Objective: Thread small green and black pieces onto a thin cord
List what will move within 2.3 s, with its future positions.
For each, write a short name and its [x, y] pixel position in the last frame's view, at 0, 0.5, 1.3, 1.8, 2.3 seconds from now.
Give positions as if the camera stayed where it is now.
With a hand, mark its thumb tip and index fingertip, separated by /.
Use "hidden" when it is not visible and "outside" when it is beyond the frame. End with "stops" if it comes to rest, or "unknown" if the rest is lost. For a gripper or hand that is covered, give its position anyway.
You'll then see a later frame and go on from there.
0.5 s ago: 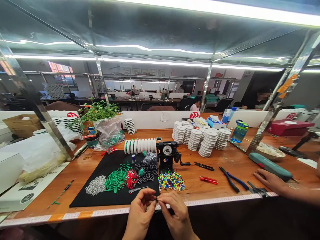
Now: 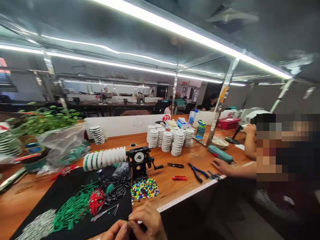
thin cord with green pieces: [129, 223] [128, 221] outside outside outside
right hand: [132, 221]/[129, 222] [132, 223]/[128, 226] outside unknown

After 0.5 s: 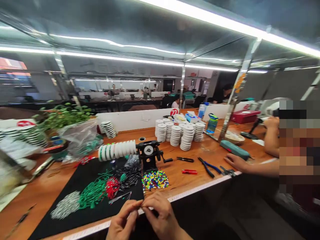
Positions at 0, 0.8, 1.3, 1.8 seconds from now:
thin cord with green pieces: [141, 205] [142, 222] [144, 224] [146, 226]
right hand: [144, 207]/[141, 210] [148, 226]/[141, 229] unknown

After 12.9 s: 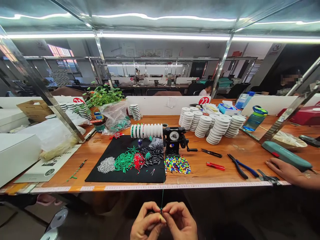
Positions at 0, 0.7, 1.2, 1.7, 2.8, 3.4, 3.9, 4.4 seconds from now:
thin cord with green pieces: [162, 208] [162, 209] [163, 209] [163, 210] [163, 210] [163, 211] [160, 206] [158, 200]

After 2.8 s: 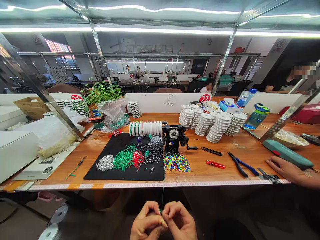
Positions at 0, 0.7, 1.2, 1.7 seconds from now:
thin cord with green pieces: [162, 209] [161, 210] [159, 204] [156, 199]
right hand: [166, 215]/[168, 220] [166, 215]/[168, 217] [174, 200]/[173, 201] [235, 160]/[237, 163]

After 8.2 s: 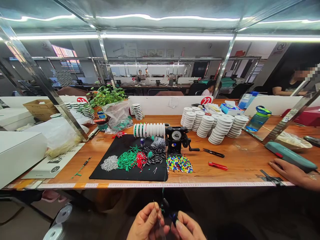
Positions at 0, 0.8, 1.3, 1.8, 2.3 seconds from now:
blue-handled pliers: hidden [191, 196] [239, 161] [240, 165] [240, 165]
thin cord with green pieces: [162, 205] [160, 207] [158, 209] [164, 208] [166, 214]

